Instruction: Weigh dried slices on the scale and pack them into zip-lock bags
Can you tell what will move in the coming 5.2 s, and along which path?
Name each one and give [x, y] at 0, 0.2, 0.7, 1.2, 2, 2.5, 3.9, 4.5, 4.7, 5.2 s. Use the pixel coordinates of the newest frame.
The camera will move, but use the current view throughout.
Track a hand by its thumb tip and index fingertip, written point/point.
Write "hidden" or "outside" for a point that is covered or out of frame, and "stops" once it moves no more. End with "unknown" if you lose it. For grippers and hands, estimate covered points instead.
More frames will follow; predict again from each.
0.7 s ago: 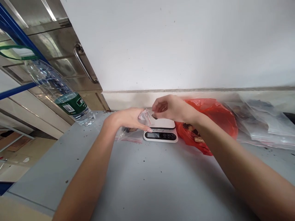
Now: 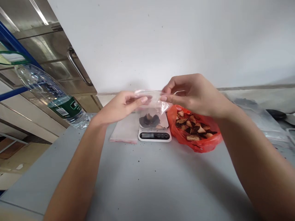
clear zip-lock bag: [151, 110] [154, 109] [155, 105] [151, 103] [156, 114] [160, 114] [153, 113] [234, 94] outside [271, 103]
left hand: [155, 102]/[156, 100] [155, 96]/[154, 102] [150, 88]/[149, 99] [144, 85]/[145, 94] [154, 97]/[151, 102] [157, 102]/[156, 110] [151, 97]/[153, 100] [172, 80]/[176, 87] [191, 107]/[191, 114] [202, 125]/[203, 129]
right hand: [152, 99]/[168, 102] [156, 104]/[173, 93] [162, 106]/[161, 92] [158, 93]/[168, 98] [163, 100]/[178, 104] [164, 104]/[173, 110] [162, 112]/[175, 115] [215, 98]/[204, 98] [273, 83]/[254, 78] [268, 101]/[256, 93]

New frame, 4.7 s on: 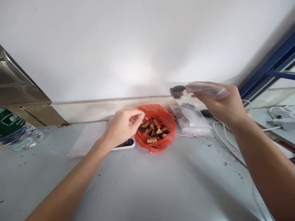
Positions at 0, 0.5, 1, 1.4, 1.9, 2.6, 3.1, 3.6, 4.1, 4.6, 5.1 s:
clear zip-lock bag: [194, 91] [194, 109] [190, 117] stops
handful of dried slices: hidden hidden hidden hidden hidden hidden hidden hidden [153, 121] [121, 121] [110, 124]
left hand: [143, 115]/[145, 121] [155, 129]/[158, 132] [153, 129]/[156, 132] [138, 128]/[141, 121] [142, 124]/[142, 130] [149, 148]/[147, 144] [147, 139]/[145, 133] [143, 142]/[137, 131] [134, 126]/[128, 129] [104, 130]/[103, 130] [90, 134]/[94, 131]
right hand: [190, 95]/[183, 91] [195, 107]/[192, 100] [188, 110]/[184, 107] [155, 139]/[156, 135] [171, 127]/[170, 129] [163, 145]/[170, 144] [147, 126]/[154, 127] unknown

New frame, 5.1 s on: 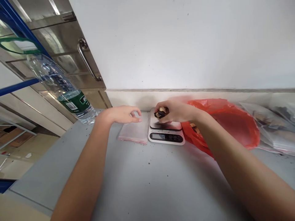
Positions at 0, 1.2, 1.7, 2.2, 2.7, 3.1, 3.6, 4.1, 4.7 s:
clear zip-lock bag: hidden [134, 131] [135, 130] [142, 122] [139, 116] [139, 123] [141, 124] [145, 123] [138, 121]
handful of dried slices: [161, 113] [168, 117] [168, 117] [168, 117] [168, 117] [165, 115] [167, 112] [163, 108] [137, 128]
left hand: [141, 120]/[139, 117] [139, 144]/[137, 130] [137, 128]/[133, 129] [156, 112]/[153, 94] [154, 126]/[147, 97] [153, 133]/[148, 110] [158, 133]/[151, 110] [168, 126]/[157, 114] [156, 122]/[155, 110]
right hand: [163, 123]/[156, 117] [170, 111]/[166, 106] [179, 121]/[174, 122] [154, 111]/[160, 116] [158, 104]/[165, 98] [165, 120]/[162, 120] [166, 117]/[160, 113] [159, 118]/[156, 103] [161, 111]/[158, 107]

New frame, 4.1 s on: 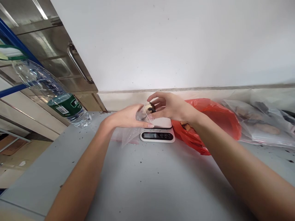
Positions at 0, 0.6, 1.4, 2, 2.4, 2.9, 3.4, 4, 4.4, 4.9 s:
clear zip-lock bag: [136, 124] [129, 122] [138, 116] [161, 117] [164, 111] [164, 117] [163, 114] [160, 117] [164, 114] [164, 119]
handful of dried slices: [150, 109] [125, 129] [135, 127] [166, 132] [166, 124] [166, 130] [165, 127] [159, 127] [165, 125] [164, 132]
left hand: [156, 126]/[148, 114] [144, 122]/[145, 111] [152, 116]/[153, 102] [160, 101]/[158, 106] [156, 95]/[151, 98] [158, 96]/[154, 103] [161, 96]/[153, 102] [161, 100]/[161, 106] [156, 98]/[154, 103] [161, 100]/[158, 105]
right hand: [147, 118]/[145, 104] [151, 112]/[149, 108] [154, 93]/[149, 94] [168, 103]/[181, 101] [179, 98]/[191, 101] [171, 105]/[182, 110] [165, 105]/[180, 109] [157, 106]/[167, 111] [167, 103]/[173, 108] [164, 117]/[169, 117]

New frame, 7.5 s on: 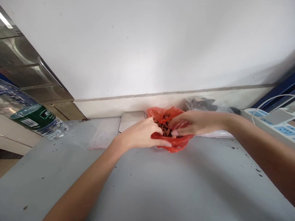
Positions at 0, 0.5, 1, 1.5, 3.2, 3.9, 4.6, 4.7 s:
red plastic bag of dried slices: [169, 129] [169, 124] [169, 124] [169, 124] [163, 125] stops
handful of dried slices: hidden hidden hidden hidden [149, 116] [116, 125] stops
left hand: [168, 143]/[154, 147] [155, 122]/[155, 123] [152, 124]/[152, 125] [152, 127]/[154, 126] [130, 130]/[135, 124] [116, 128]/[119, 119] [99, 145]/[104, 134] [99, 148]/[104, 136]
right hand: [171, 134]/[177, 135] [165, 129]/[170, 125] [164, 131]/[158, 129] [161, 128]/[155, 128] [162, 123]/[154, 120] [134, 125]/[130, 127] [141, 121]/[129, 115] [140, 120]/[130, 115]

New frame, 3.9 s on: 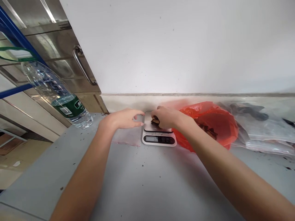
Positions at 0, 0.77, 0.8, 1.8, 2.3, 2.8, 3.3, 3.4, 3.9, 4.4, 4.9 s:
clear zip-lock bag: hidden [127, 134] [127, 134] [132, 120] [142, 120] [133, 125] [134, 123] [133, 121] [132, 123] [130, 128] [132, 128]
left hand: [144, 124]/[144, 115] [128, 140]/[128, 129] [128, 142]/[128, 130] [137, 111]/[132, 113] [158, 139]/[159, 91] [146, 140]/[142, 113] [149, 133]/[143, 111] [150, 130]/[145, 112] [147, 131]/[144, 110] [144, 133]/[141, 115] [147, 134]/[144, 115]
right hand: [161, 123]/[155, 125] [171, 120]/[156, 112] [170, 119]/[157, 112] [150, 112]/[142, 111] [141, 116]/[151, 120] [147, 125]/[147, 115] [149, 121]/[143, 114] [149, 123]/[138, 118] [148, 125]/[146, 131] [150, 126]/[149, 114] [159, 124]/[157, 126]

